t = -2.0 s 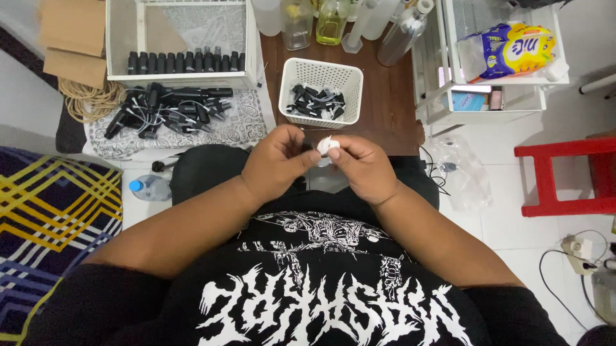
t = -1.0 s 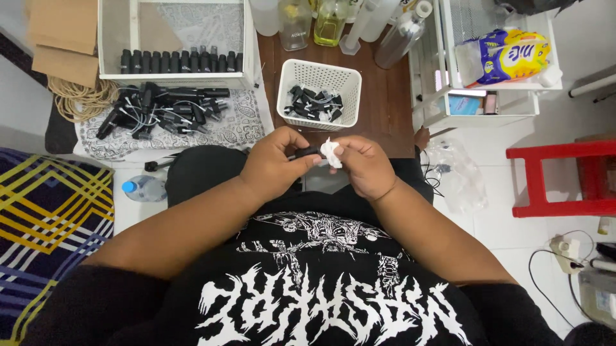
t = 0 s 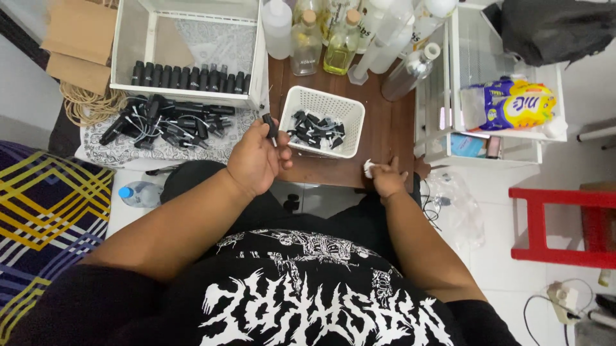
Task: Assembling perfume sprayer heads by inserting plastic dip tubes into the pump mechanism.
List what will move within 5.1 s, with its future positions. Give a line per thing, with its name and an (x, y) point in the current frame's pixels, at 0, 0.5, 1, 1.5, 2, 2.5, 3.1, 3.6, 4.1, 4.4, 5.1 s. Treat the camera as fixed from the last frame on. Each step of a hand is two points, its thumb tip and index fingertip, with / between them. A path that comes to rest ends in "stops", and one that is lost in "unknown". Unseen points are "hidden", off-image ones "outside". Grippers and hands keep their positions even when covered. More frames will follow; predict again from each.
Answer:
crumpled white tissue: (370, 169) (364, 171) (363, 172) (363, 172) (364, 173) (366, 174) (365, 175) (366, 174) (366, 175) (383, 160) (333, 172)
black sprayer head: (270, 128) (276, 121) (284, 122) (291, 127) hidden hidden hidden hidden hidden hidden hidden
black sprayer head with dip tube: hidden hidden hidden hidden hidden hidden hidden (220, 101) (236, 81) (276, 112) (321, 177)
small clear plastic cap: hidden hidden hidden hidden hidden hidden hidden (214, 91) (229, 79) hidden hidden
left hand: (268, 127)/(276, 125) (274, 112)/(280, 122) (285, 116)/(287, 121) (284, 115)/(297, 127) (278, 135)/(272, 118) (225, 135)/(222, 120) (233, 131)/(231, 121) (216, 99)/(219, 90) (243, 88)/(239, 73) (276, 122)/(257, 114) (326, 173)/(324, 180)
right hand: (372, 168)/(371, 169) (366, 170)/(365, 172) (365, 170)/(366, 172) (365, 169)/(365, 171) (366, 171)/(367, 171) (366, 172)/(368, 173) (366, 170)/(366, 173) (366, 172)/(368, 173) (367, 173)/(368, 174) (385, 156)/(384, 156) (332, 177)/(331, 165)

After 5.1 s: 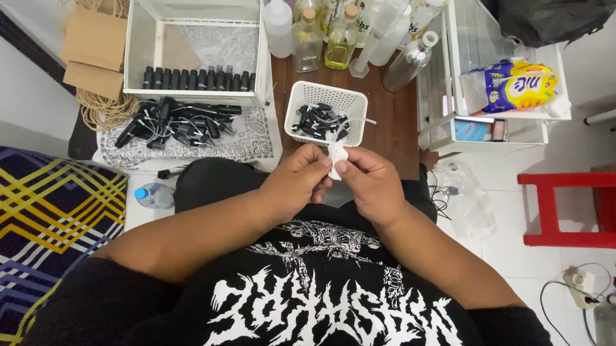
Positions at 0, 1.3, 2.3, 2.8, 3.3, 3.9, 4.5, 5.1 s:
crumpled white tissue: (337, 158) (392, 137) (382, 152) (396, 144) (343, 177) (334, 185) (362, 144) (335, 178)
black sprayer head with dip tube: (325, 163) (318, 186) hidden hidden hidden (313, 177) (301, 162) (313, 182)
left hand: (330, 159)/(329, 166) (331, 173)/(324, 183) (336, 183)/(330, 192) (329, 173)/(324, 182) (334, 182)/(328, 192) (336, 185)/(330, 171) (319, 159)/(318, 163) (333, 186)/(325, 189)
right hand: (337, 163)/(334, 151) (394, 134)/(394, 136) (377, 151)/(380, 149) (392, 141)/(394, 142) (338, 174)/(342, 184) (321, 186)/(337, 188) (357, 146)/(357, 142) (327, 172)/(327, 175)

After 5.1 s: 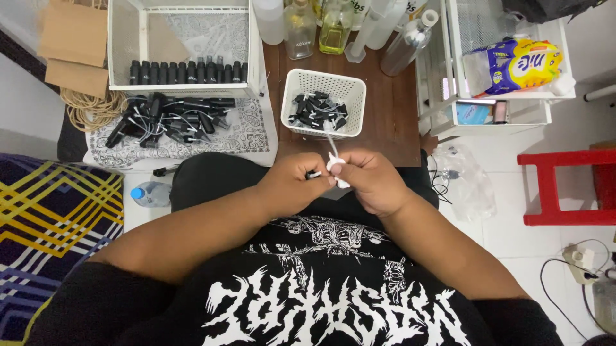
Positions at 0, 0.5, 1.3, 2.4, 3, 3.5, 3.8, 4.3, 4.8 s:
crumpled white tissue: (337, 170) (392, 120) (361, 150) (330, 149) (336, 156) (338, 161) (337, 171) (343, 163) (348, 166)
black sprayer head with dip tube: (314, 175) (311, 173) (312, 161) (318, 152) (321, 163) (319, 166) (320, 177) (326, 171) (332, 178)
left hand: (335, 179)/(327, 182) (323, 177)/(325, 183) (322, 169)/(324, 177) (323, 158)/(321, 147) (327, 169)/(325, 157) (327, 171)/(328, 157) (333, 176)/(328, 174) (334, 179)/(330, 168) (342, 186)/(336, 169)
right hand: (329, 164)/(328, 167) (390, 112)/(386, 115) (360, 143)/(351, 127) (335, 155)/(325, 138) (335, 171)/(331, 148) (339, 173)/(334, 154) (334, 172)/(331, 165) (338, 164)/(336, 162) (343, 168)/(342, 163)

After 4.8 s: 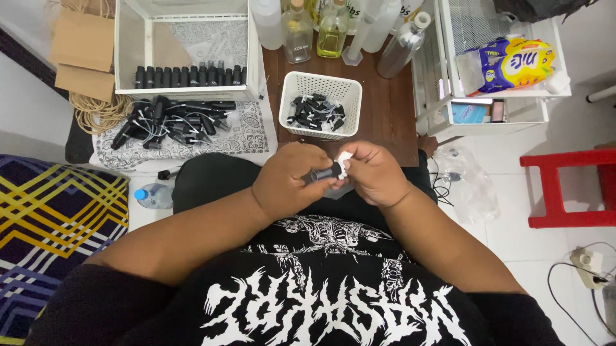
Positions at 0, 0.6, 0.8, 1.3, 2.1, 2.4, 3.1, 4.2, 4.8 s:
crumpled white tissue: (344, 162) (347, 175) (346, 181) (356, 175) (372, 167) (382, 158) (388, 147) (348, 184) (333, 187)
black sprayer head with dip tube: (326, 173) (329, 173) (335, 179) (340, 193) (378, 144) (391, 139) (396, 134) (342, 167) (323, 162)
left hand: (337, 180)/(331, 164) (334, 169)/(312, 180) (332, 167)/(311, 188) (339, 182)/(316, 202) (319, 183)/(328, 179) (321, 187)/(329, 184) (322, 192)/(329, 190) (329, 179)/(331, 174) (333, 171)/(330, 161)
right hand: (338, 164)/(337, 159) (326, 186)/(321, 159) (323, 187)/(325, 178) (328, 205)/(335, 200) (381, 145)/(371, 134) (409, 128)/(388, 131) (407, 122)/(400, 126) (351, 151)/(332, 157) (340, 178)/(320, 154)

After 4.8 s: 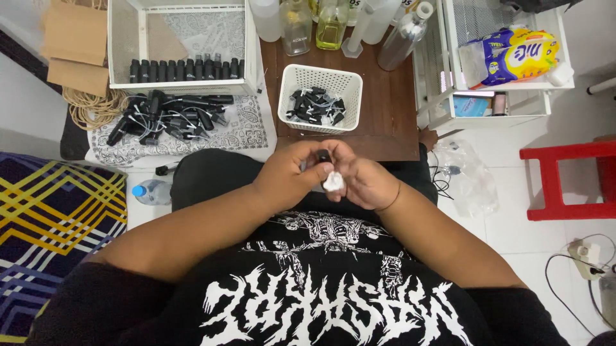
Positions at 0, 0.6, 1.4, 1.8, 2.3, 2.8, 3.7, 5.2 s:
crumpled white tissue: (333, 182) (326, 161) (328, 161) (336, 149) (338, 148) (333, 149) (328, 146) (357, 100)
black sprayer head with dip tube: (323, 157) (316, 159) (314, 167) (319, 159) (322, 152) (321, 151) (318, 158) (341, 94)
small clear plastic cap: (310, 168) (306, 165) (306, 169) (304, 163) hidden hidden (300, 164) (292, 144)
left hand: (333, 166)/(330, 156) (333, 170)/(320, 166) (332, 177)/(322, 167) (331, 169)/(322, 159) (326, 157)/(323, 156) (317, 148)/(321, 154) (325, 167)/(316, 160) (289, 143)/(305, 131)
right hand: (340, 173)/(319, 149) (332, 163)/(331, 158) (328, 161)/(332, 154) (338, 152)/(344, 145) (337, 153)/(343, 149) (334, 156)/(339, 150) (333, 147)/(331, 144) (348, 101)/(355, 92)

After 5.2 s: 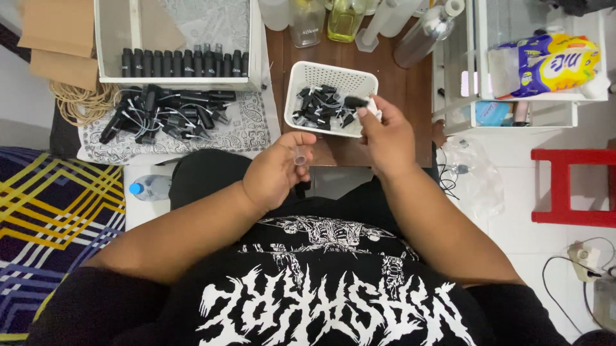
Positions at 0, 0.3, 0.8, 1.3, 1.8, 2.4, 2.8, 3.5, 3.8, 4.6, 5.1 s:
crumpled white tissue: (372, 109) (346, 123) (332, 160) (351, 181) (349, 196) (354, 192) (351, 188) (345, 185) (346, 182) (345, 188) (339, 175)
small clear plastic cap: (299, 157) (298, 152) (318, 158) hidden hidden (330, 175) (330, 177) (334, 184) (336, 178) (337, 187) (333, 176)
left hand: (297, 156)/(314, 142) (300, 150)/(309, 140) (323, 157)/(323, 162) (343, 175)/(341, 183) (338, 172)/(331, 191) (330, 178)/(335, 164) (334, 178)/(335, 163) (342, 193)/(339, 172) (328, 169)/(337, 168) (338, 188)/(338, 187) (337, 185)/(333, 169)
right hand: (363, 110)/(370, 99) (340, 128)/(346, 120) (327, 170)/(328, 156) (340, 183)/(336, 179) (339, 203)/(343, 180) (346, 193)/(345, 184) (343, 191)/(347, 183) (355, 188)/(353, 176) (360, 190)/(357, 184) (355, 191)/(352, 186) (362, 261)/(360, 187)

